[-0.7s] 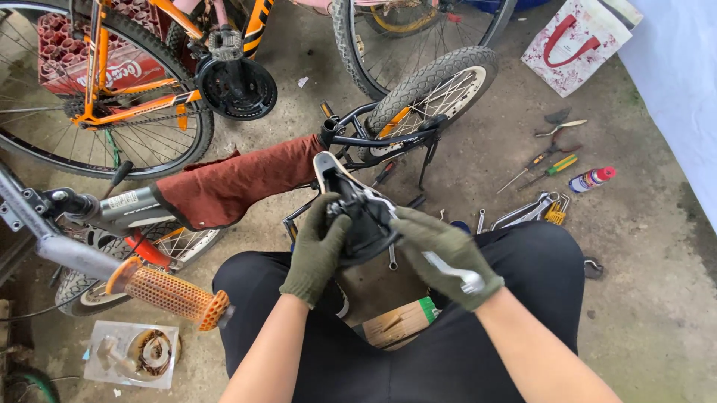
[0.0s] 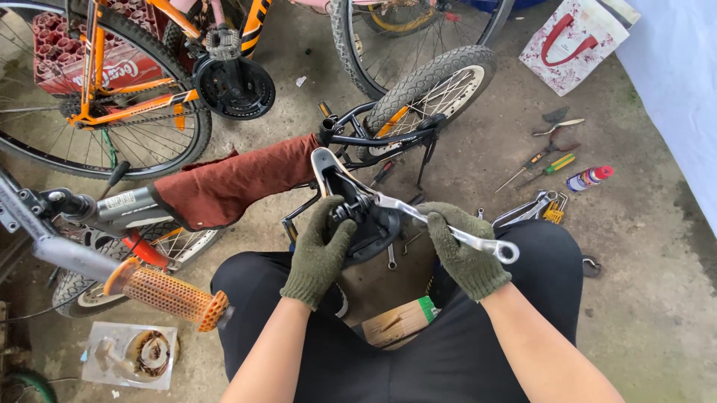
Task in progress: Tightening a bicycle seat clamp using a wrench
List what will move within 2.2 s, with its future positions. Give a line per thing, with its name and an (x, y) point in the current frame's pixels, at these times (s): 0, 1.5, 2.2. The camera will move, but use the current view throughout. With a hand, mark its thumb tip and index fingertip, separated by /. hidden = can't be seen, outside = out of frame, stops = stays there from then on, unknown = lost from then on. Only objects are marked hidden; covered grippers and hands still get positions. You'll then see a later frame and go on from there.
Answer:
long silver ring wrench: (444, 228) (420, 248) (463, 226)
left hand: (353, 226)/(343, 200) (337, 221)/(341, 200) (357, 228)/(347, 202)
right hand: (429, 218)/(421, 208) (408, 248)/(390, 240) (448, 212)/(443, 202)

